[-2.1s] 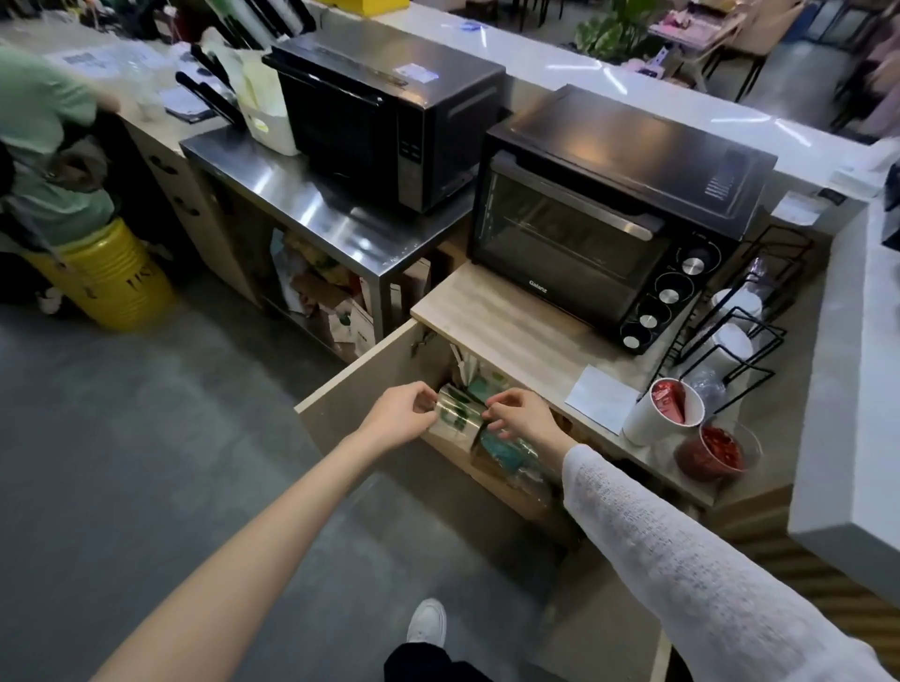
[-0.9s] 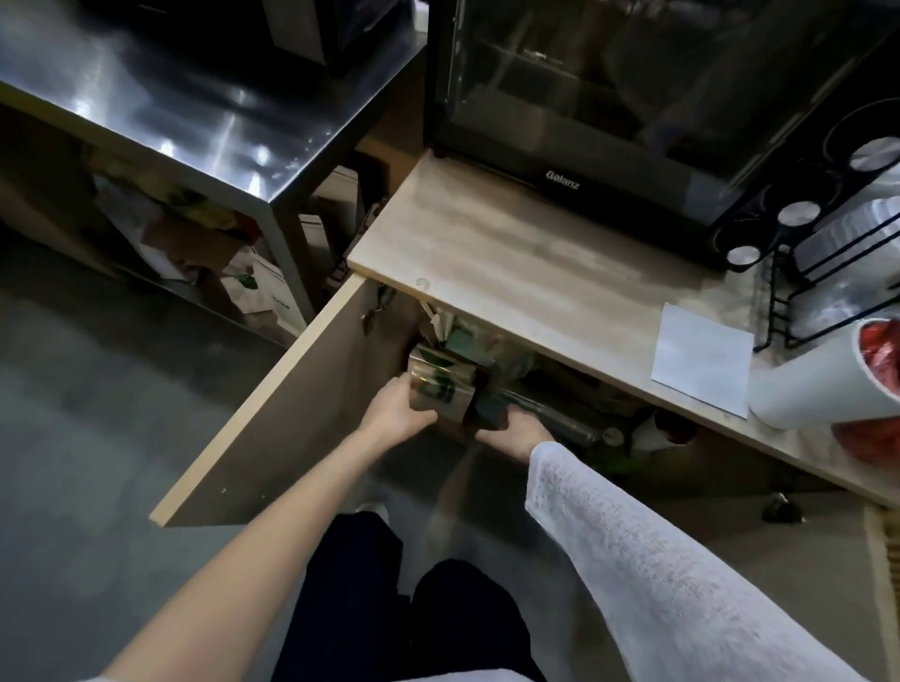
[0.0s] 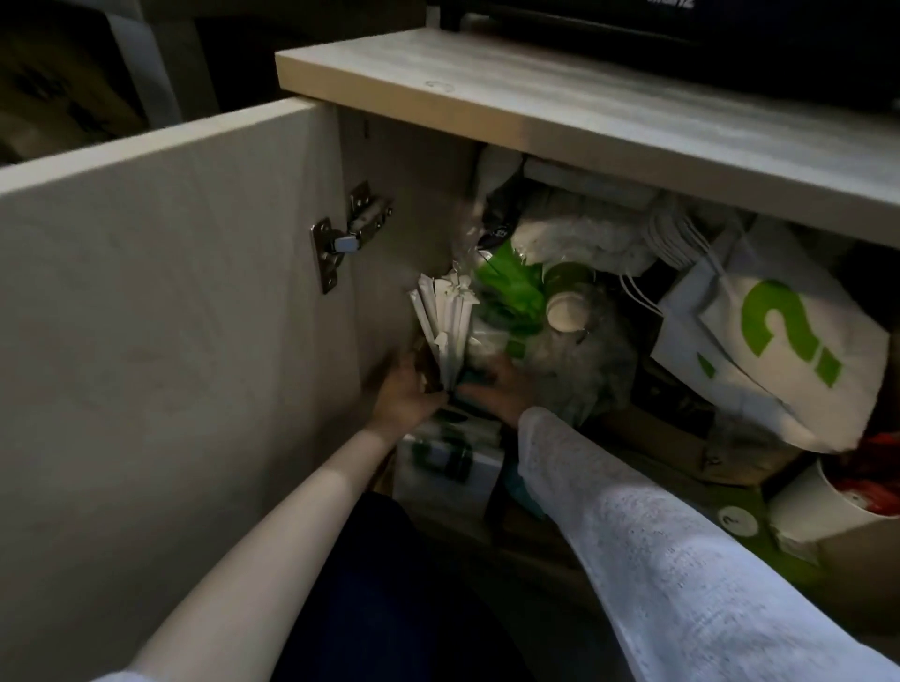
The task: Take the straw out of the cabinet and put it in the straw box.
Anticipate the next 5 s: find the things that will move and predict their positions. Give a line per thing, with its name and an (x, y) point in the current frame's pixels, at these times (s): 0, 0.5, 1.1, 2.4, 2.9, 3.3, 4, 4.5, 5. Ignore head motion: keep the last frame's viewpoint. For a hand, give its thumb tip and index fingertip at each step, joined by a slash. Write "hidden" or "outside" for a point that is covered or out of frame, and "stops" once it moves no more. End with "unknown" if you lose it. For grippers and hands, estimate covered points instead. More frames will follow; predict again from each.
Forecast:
bundle of white paper-wrapped straws: (447, 330) (443, 319) (444, 313) (454, 309) (488, 294) (497, 278) (454, 303) (470, 315) (490, 360)
left hand: (446, 396)/(421, 358) (443, 369)/(424, 325) (454, 370)/(434, 321) (456, 359)/(444, 317) (468, 384)/(459, 343) (466, 370)/(424, 327) (481, 328)/(465, 292) (506, 334)/(491, 310) (532, 374)/(520, 352)
right hand: (451, 391)/(477, 362) (431, 352)/(466, 310) (434, 349)/(450, 318) (435, 320)/(449, 305) (470, 292)/(484, 276) (472, 274)/(485, 261) (466, 268)/(457, 263) (519, 384)/(487, 381) (538, 399)/(512, 387)

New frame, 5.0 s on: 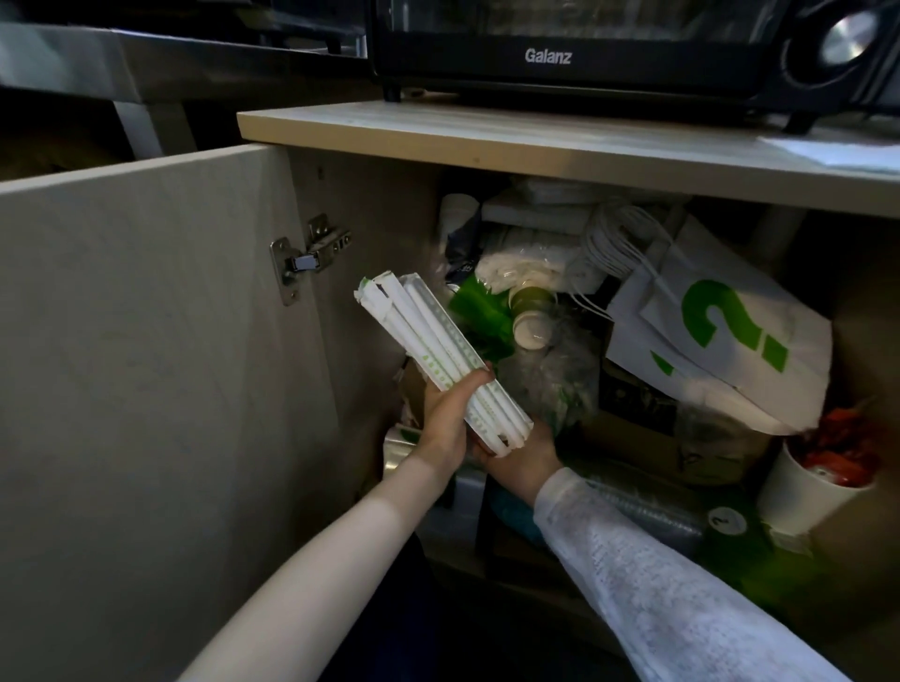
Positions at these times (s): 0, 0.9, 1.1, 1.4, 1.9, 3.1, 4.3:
bundle of white paper-wrapped straws: (446, 363) (481, 387) (481, 388) (495, 393) (583, 403) (583, 400) (525, 397)
left hand: (490, 375)/(480, 360) (537, 425)/(522, 403) (541, 428)/(533, 409) (540, 436)/(532, 418) (563, 475)/(547, 427) (533, 456)/(559, 449) (557, 464)/(541, 429)
right hand: (503, 405)/(480, 398) (561, 424)/(514, 421) (550, 424)/(508, 420) (545, 427)/(515, 433) (544, 407)/(549, 396) (540, 418)/(545, 397) (489, 409)/(497, 387)

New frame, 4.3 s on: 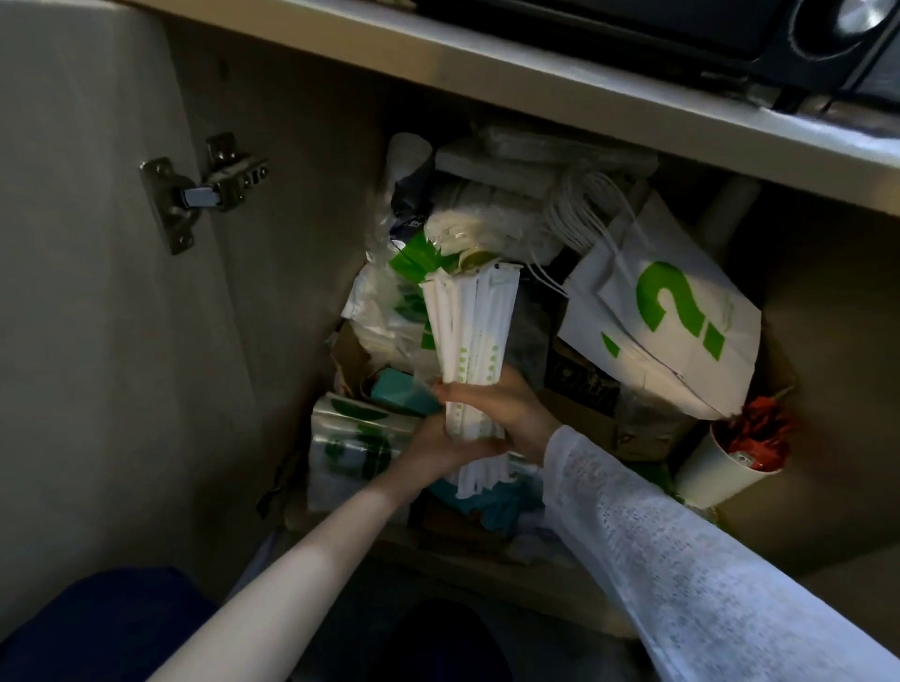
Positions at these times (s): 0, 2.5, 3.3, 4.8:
bundle of white paper-wrapped straws: (474, 377) hidden hidden outside

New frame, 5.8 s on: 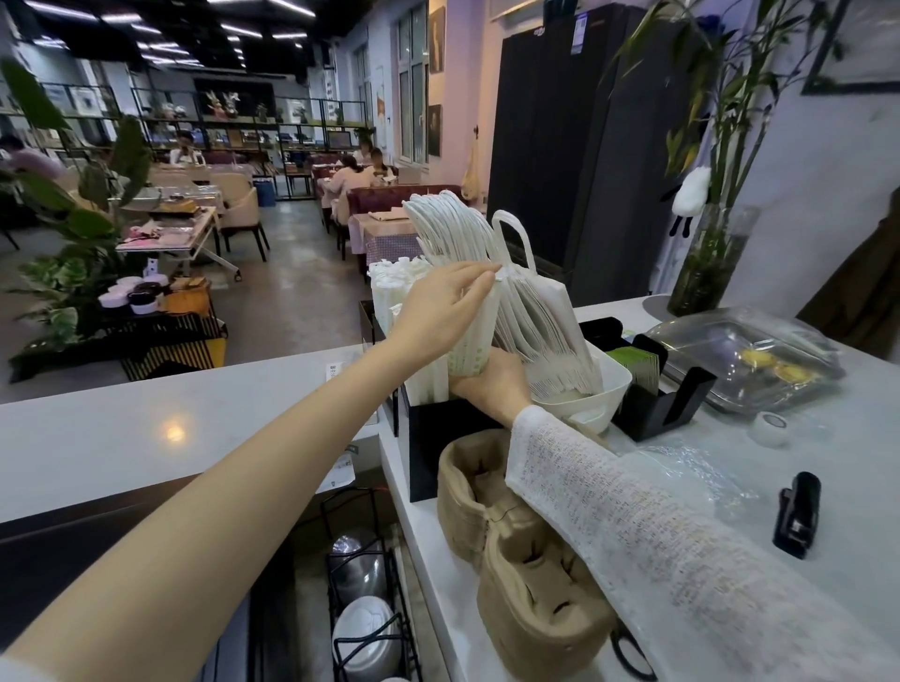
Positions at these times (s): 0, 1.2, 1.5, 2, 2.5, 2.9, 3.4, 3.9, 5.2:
bundle of white paper-wrapped straws: (474, 330) (463, 367) (452, 372) stops
left hand: (488, 273)/(499, 269) (421, 324)/(410, 313) (421, 333)/(411, 311) (419, 328)/(406, 317) (421, 333)/(402, 327) (434, 354)/(405, 333) (342, 454)/(325, 405) (265, 647)/(271, 582) outside
right hand: (445, 381)/(457, 376) (462, 321)/(449, 306) (453, 326)/(450, 306) (459, 341)/(457, 323) (465, 344)/(461, 325) (449, 338)/(449, 320) (423, 375)/(433, 332) (369, 562)/(373, 503) outside

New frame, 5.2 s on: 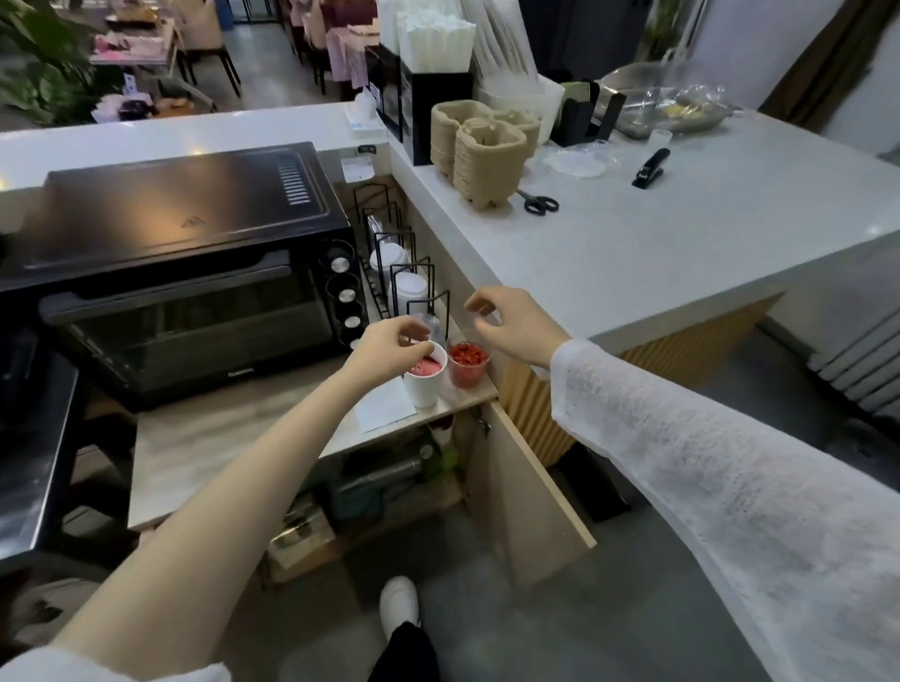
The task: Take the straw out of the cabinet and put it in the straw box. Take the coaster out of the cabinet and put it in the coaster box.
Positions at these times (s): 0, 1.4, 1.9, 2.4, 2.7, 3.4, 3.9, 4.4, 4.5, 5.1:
left hand: (431, 350)/(431, 340) (390, 488)/(389, 480) (393, 470)/(391, 460) (416, 478)/(414, 470) (420, 476)/(419, 465) (416, 469)/(416, 462) (411, 467)/(411, 461) (412, 469)/(414, 465) (413, 469)/(414, 464) (432, 478)/(434, 456)
right hand: (479, 325)/(469, 316) (434, 474)/(433, 478) (428, 470)/(434, 469) (436, 474)/(444, 467) (436, 472)/(441, 465) (430, 462)/(438, 458) (430, 461)/(436, 458) (438, 461)/(446, 459) (440, 461)/(447, 458) (442, 459)/(436, 453)

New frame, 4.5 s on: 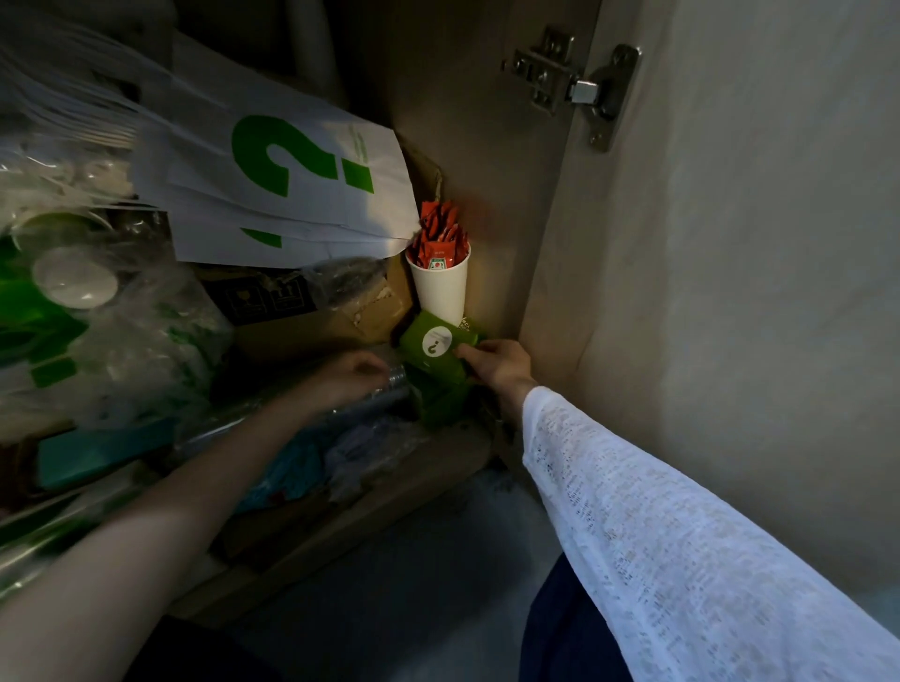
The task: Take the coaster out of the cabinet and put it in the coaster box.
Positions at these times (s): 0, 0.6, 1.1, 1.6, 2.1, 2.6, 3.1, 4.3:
stack of green paper coasters: (437, 345) (424, 301) (424, 316) (447, 347) (454, 343) (459, 346) (448, 352) (425, 330)
left hand: (389, 375)/(390, 368) (440, 355)/(437, 316) (458, 326)/(450, 289) (471, 384)/(466, 302) (471, 394)/(473, 307) (478, 394)/(476, 309) (471, 367)/(465, 303) (448, 310)/(436, 292)
right hand: (451, 347)/(464, 351) (458, 317)/(441, 315) (449, 340)/(421, 323) (460, 295)/(405, 330) (446, 322)/(407, 324) (449, 317)/(410, 330) (466, 295)/(409, 324) (421, 389)/(403, 374)

